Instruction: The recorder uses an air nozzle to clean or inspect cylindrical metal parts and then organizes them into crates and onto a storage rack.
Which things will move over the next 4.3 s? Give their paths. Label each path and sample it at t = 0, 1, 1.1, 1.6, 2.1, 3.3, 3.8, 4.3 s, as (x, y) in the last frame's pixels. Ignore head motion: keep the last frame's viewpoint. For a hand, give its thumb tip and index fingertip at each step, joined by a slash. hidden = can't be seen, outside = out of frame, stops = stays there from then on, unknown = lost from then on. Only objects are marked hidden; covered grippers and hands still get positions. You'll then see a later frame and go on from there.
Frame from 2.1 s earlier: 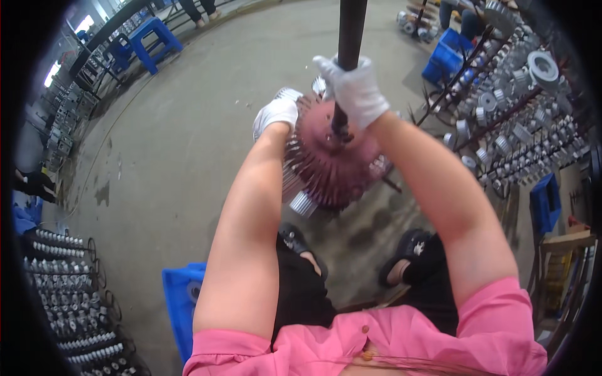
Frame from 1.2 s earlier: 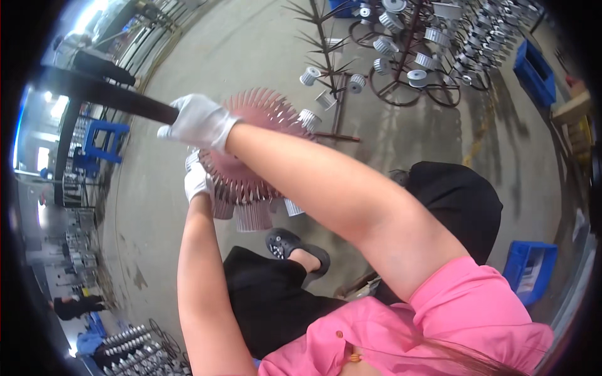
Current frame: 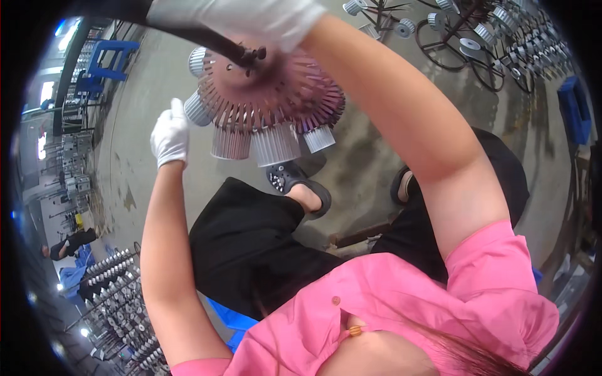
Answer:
red tiered rack with pronged discs: (268, 83) (281, 73) stops
finned silver metal cylinder: (319, 139) (297, 146) (290, 148) hidden hidden hidden hidden hidden
left hand: (177, 102)/(178, 115) (312, 158)/(309, 143) (311, 160)/(308, 143) (311, 153)/(304, 145) (316, 148)/(304, 144) (305, 134)/(304, 133) (302, 125)/(315, 126) (301, 126)/(314, 128)
right hand: (161, 2)/outside (314, 134)/(338, 130) (311, 134)/(334, 132) (314, 138)/(336, 128) (312, 136)/(337, 127) (309, 136)/(330, 124) (315, 139)/(334, 128) (313, 149)/(338, 131)

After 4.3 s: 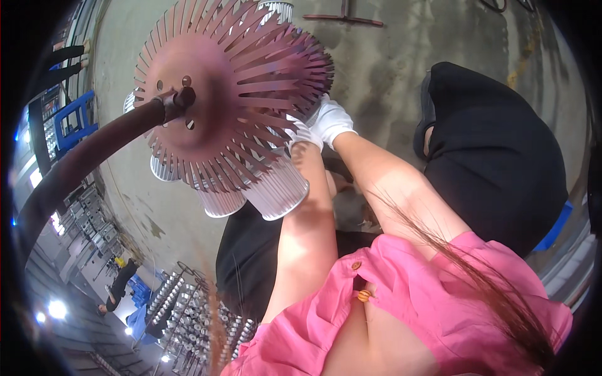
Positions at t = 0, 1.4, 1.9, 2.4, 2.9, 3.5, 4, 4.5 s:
finned silver metal cylinder: hidden (446, 275) outside outside (428, 368) (433, 344) (434, 356) (391, 320)
left hand: (284, 106)/(299, 101) (425, 294)/(347, 279) (438, 356)/outside (429, 342)/outside (437, 341)/outside (441, 317)/outside (439, 324)/(429, 375) (400, 351)/(356, 286)
right hand: (306, 129)/(327, 96) (500, 287)/(447, 197) outside/(474, 371) outside/(464, 347) (477, 358)/(464, 342) (469, 324)/(473, 309) outside/(453, 328) unknown

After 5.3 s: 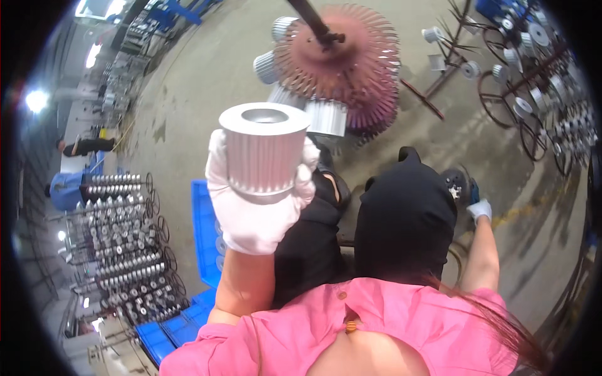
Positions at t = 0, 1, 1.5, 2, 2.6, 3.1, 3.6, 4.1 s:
finned silver metal cylinder: (265, 149) (275, 132) (263, 138) (262, 147) (286, 140) (267, 148) (279, 149) (281, 153)
blue air gun with long metal nozzle: (473, 193) (517, 266) (466, 272) (455, 320) (464, 321) (471, 300) (516, 270) (454, 336)
left hand: (215, 136)/(288, 121) (240, 120)/(277, 108) (231, 140)/(261, 117) (307, 170)/(230, 139) (325, 169)/(257, 129) (308, 176)/(241, 132) (309, 169)/(254, 146) (309, 175)/(255, 156)
right hand: (472, 210)/(479, 203) (474, 312)/(478, 268) (414, 321)/(425, 303) (438, 352)/(450, 333) (434, 354)/(448, 328) (436, 327)/(450, 312) (460, 322)/(488, 294) (422, 367)/(440, 341)

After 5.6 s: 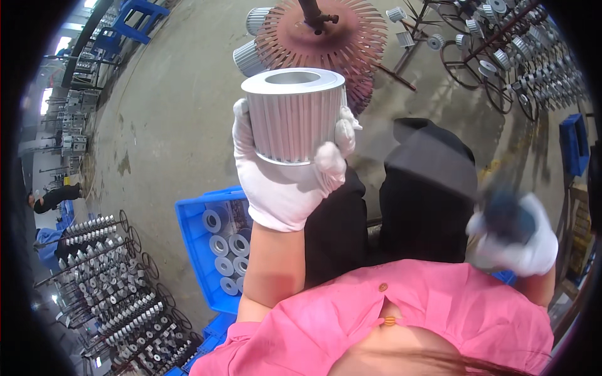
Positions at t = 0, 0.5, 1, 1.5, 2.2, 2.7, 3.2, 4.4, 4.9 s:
finned silver metal cylinder: (293, 116) (291, 132) (320, 156) (331, 144) (316, 137) (317, 143) (331, 158) (308, 161) (296, 162)
blue air gun with long metal nozzle: (499, 209) (492, 233) (506, 230) (535, 180) (511, 230) (505, 214) (534, 189) (484, 248) (486, 225)
left hand: (234, 109)/(335, 96) (209, 159)/(286, 93) (237, 148)/(286, 93) (258, 119)/(314, 87) (241, 110)/(310, 79) (242, 113)/(309, 85) (279, 124)/(323, 93) (265, 160)/(278, 110) (228, 160)/(245, 135)
right hand: (484, 251)/(485, 237) (501, 268)/(493, 252) (499, 257)/(502, 228) (501, 245)/(504, 232) (508, 267)/(503, 224) (512, 245)/(511, 207) (520, 240)/(530, 199) (513, 270)/(508, 250) (504, 267)/(500, 247)

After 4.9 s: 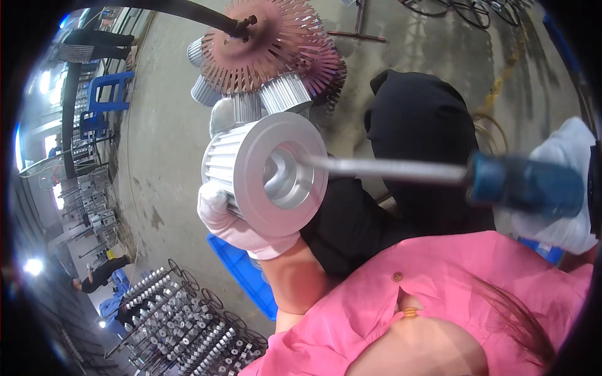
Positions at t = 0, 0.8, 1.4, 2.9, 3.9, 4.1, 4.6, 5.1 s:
finned silver metal cylinder: (267, 173) (272, 173) (270, 175) (249, 180) (275, 158) (280, 141) (222, 156) (233, 141)
blue air gun with long metal nozzle: (494, 180) (488, 208) (468, 232) (470, 200) (496, 187) (513, 179) (499, 189) (503, 167)
left hand: (203, 199)/(211, 170) (224, 210)/(234, 143) (230, 199)/(228, 151) (202, 179)/(233, 129) (213, 145)/(259, 98) (217, 144)/(264, 100) (178, 178)/(220, 118) (185, 159)/(218, 112)
right hand: (527, 239)/(521, 205) (522, 249)/(520, 215) (521, 244)/(519, 211) (507, 246)/(505, 211) (511, 239)/(509, 202) (517, 223)/(519, 186) (504, 238)/(516, 228) (491, 217)/(498, 209)

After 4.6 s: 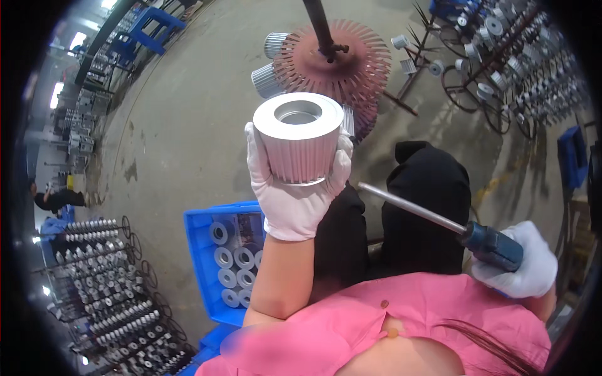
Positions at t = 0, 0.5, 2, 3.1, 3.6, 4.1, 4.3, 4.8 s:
finned silver metal cylinder: (298, 137) (312, 132) (342, 143) (364, 161) (357, 157) (357, 157) (363, 158) (343, 153)
blue air gun with long metal nozzle: (480, 240) (486, 225) (503, 256) (503, 267) (501, 276) (524, 263) (540, 252) (513, 266)
left hand: (245, 133)/(314, 109) (259, 122)/(313, 103) (383, 169)/(310, 128) (386, 182)/(352, 152) (387, 192)/(322, 132) (389, 188)/(313, 129) (394, 191)/(328, 135) (345, 173)/(313, 126)
right hand: (478, 273)/(487, 269) (471, 257)/(476, 254) (498, 288)/(501, 285) (500, 303)/(514, 290) (504, 309)/(510, 293) (505, 303)/(507, 291) (512, 296)/(518, 286) (507, 302)/(525, 294)

